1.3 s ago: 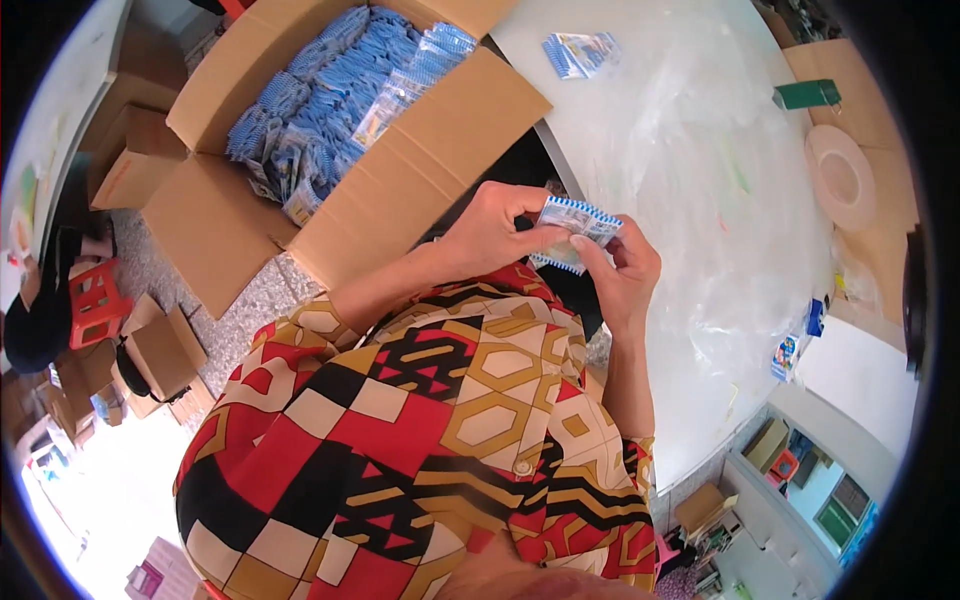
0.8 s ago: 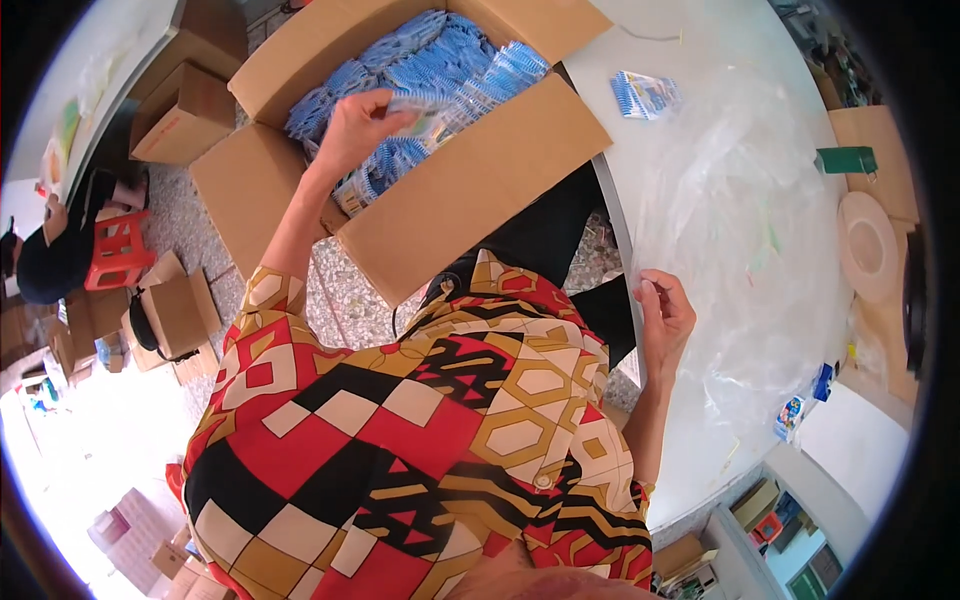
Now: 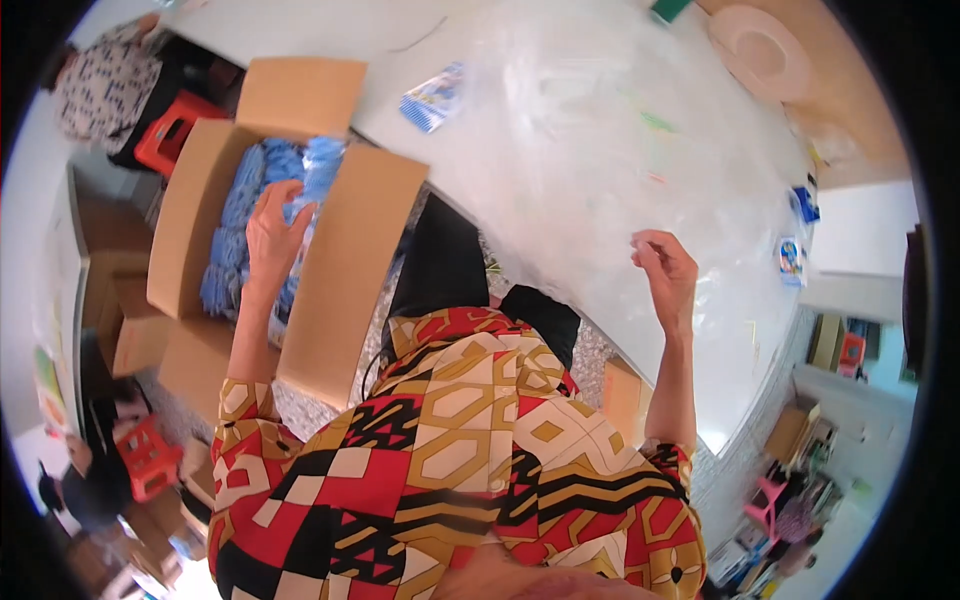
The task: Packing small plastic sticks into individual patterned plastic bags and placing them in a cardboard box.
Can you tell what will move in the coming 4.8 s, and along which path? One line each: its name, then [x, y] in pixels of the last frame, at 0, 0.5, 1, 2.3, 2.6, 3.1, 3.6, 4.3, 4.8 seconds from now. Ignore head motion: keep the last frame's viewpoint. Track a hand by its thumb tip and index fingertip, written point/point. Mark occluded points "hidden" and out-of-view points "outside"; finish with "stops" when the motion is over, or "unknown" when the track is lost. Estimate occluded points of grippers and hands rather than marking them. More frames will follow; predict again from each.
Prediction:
blue and white patterned small bag: [429, 102] [429, 102] hidden [381, 86] [363, 48] [563, 224] [559, 268] [537, 288] [527, 283]
large clear plastic bag: [615, 157] [593, 164] [584, 162] [567, 188] [562, 190] [621, 179] stops
left hand: [304, 209]/[296, 186] [418, 86]/[414, 63] [366, 76]/[371, 65] [375, 62]/[372, 59] [348, 42]/[349, 38] [552, 199]/[555, 192] [560, 262]/[548, 269] [539, 292]/[525, 285] [529, 287]/[518, 281]
right hand: [642, 244]/[636, 238] [688, 197]/[685, 187] [653, 170]/[658, 169] [661, 150]/[666, 151] [669, 154]/[673, 152] [599, 200]/[591, 203] [586, 248]/[583, 238] [627, 191]/[624, 182] [582, 180]/[591, 175]

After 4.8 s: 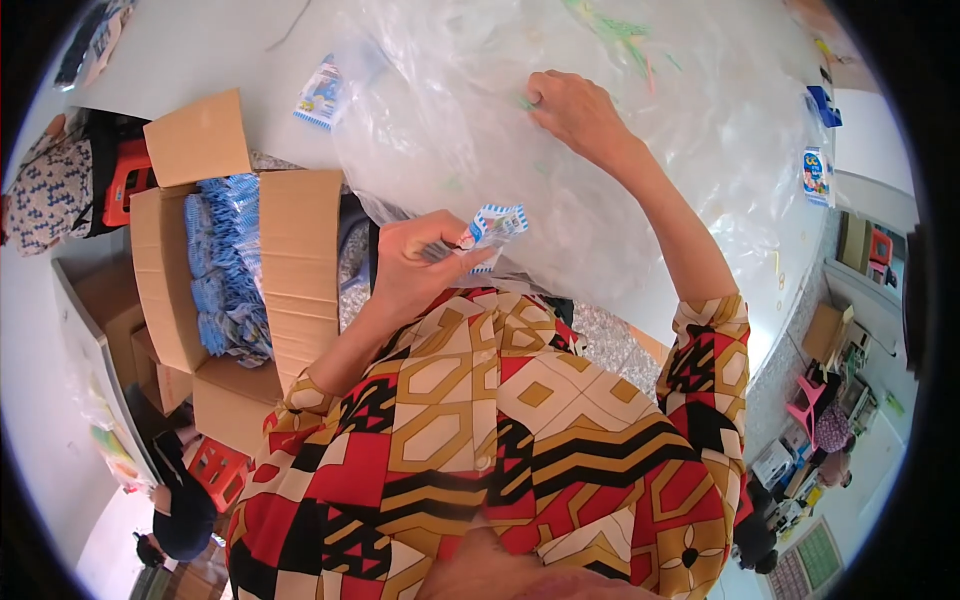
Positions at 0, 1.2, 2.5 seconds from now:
blue and white patterned small bag: [490, 237] [475, 212] [466, 208]
left hand: [483, 253]/[470, 249] [474, 232]/[459, 226] [464, 221]/[466, 203]
right hand: [537, 110]/[546, 103] [501, 187]/[473, 173] [646, 66]/[650, 64]

